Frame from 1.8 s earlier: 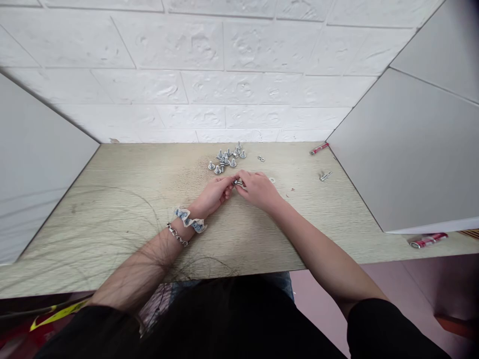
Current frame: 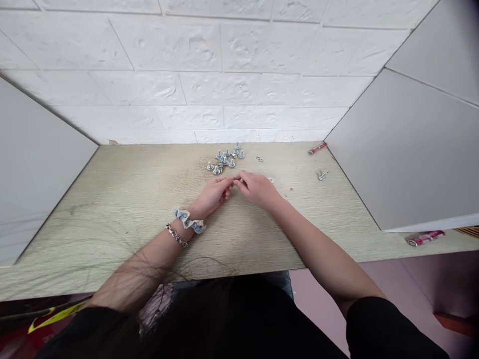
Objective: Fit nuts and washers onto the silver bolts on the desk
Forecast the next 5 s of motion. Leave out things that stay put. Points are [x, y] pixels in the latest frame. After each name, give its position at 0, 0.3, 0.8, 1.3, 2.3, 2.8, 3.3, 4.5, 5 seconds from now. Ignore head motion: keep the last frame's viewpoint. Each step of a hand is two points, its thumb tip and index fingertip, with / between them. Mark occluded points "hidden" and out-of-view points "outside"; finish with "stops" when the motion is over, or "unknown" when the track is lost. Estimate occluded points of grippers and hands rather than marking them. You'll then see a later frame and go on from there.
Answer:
right hand: [236, 182]/[237, 183] [237, 186]/[237, 183] [235, 185]/[237, 183] [237, 187]/[237, 184] [235, 185]/[237, 185] [236, 187]/[238, 185] [236, 185]/[237, 189] [230, 189]/[236, 195] [230, 191]/[236, 197]

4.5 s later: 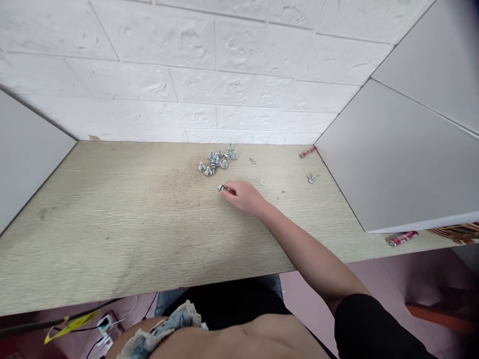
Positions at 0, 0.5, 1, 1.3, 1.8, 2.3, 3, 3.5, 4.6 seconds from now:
right hand: [222, 192]/[227, 198] [221, 193]/[227, 200] [221, 193]/[225, 200] [221, 191]/[226, 199] [223, 189]/[224, 192] [224, 191]/[221, 186] [220, 190]/[221, 188] [221, 189]/[225, 196] [220, 191]/[214, 174]

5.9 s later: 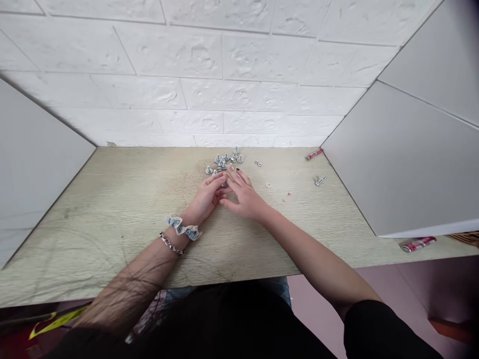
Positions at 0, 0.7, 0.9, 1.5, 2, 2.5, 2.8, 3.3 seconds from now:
silver bolt with washer and nut: [225, 185] [227, 186] [229, 187] [231, 188] [233, 188] [229, 188] [234, 188] [230, 191]
left hand: [226, 178]/[229, 174] [229, 180]/[234, 180] [230, 183]/[234, 179] [235, 185]/[239, 184] [234, 184]/[238, 189] [229, 184]/[234, 183] [222, 181]/[227, 178] [218, 178]/[223, 177]
right hand: [220, 202]/[219, 175] [229, 188]/[221, 184] [229, 187]/[223, 185] [231, 188]/[226, 187] [230, 189]/[230, 193] [231, 193]/[230, 197] [237, 183]/[235, 186] [232, 192]/[228, 190]

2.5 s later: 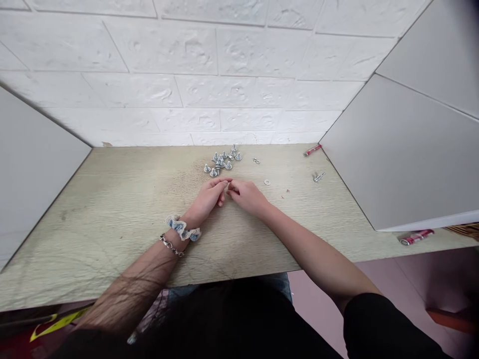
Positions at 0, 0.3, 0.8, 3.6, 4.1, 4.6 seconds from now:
left hand: [228, 182]/[233, 181] [221, 179]/[226, 176] [216, 176]/[222, 175] unknown
right hand: [230, 191]/[229, 195] [235, 180]/[233, 184] [231, 190]/[227, 188] unknown

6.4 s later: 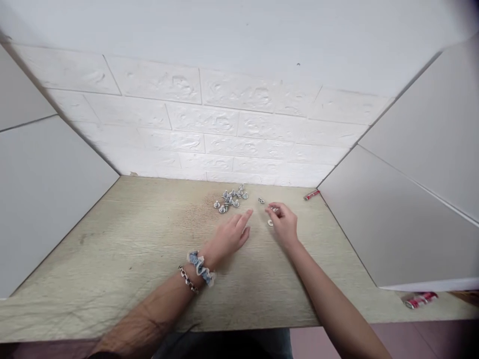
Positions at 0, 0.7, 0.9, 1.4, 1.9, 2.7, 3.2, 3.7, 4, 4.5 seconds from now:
silver bolt: [272, 209] [242, 226] [243, 229] [260, 256] [256, 246] [252, 238] [248, 237] [262, 259] [260, 255] [254, 241]
flat silver washer: [270, 222] [270, 223] [269, 223] [270, 226] [262, 226] [253, 237] [246, 236] hidden hidden hidden
small silver nut: [263, 202] [263, 202] [263, 202] [263, 202] [263, 202] [263, 202] [263, 202] [264, 206] [264, 207] [256, 221]
left hand: [246, 232]/[250, 215] [246, 227]/[247, 226] [246, 229]/[247, 228] [264, 261]/[250, 259] [258, 249]/[251, 253] [255, 241]/[259, 244] [253, 240]/[256, 238] [259, 260]/[266, 264] [259, 257]/[264, 260] [258, 243]/[257, 250]
right hand: [267, 211]/[267, 209] [269, 225]/[268, 221] [270, 226]/[269, 227] [269, 227]/[272, 228] [261, 229]/[262, 226] [251, 235]/[248, 233] [250, 233]/[252, 229] [258, 215]/[259, 202] [262, 215]/[260, 206] [256, 224]/[255, 224]

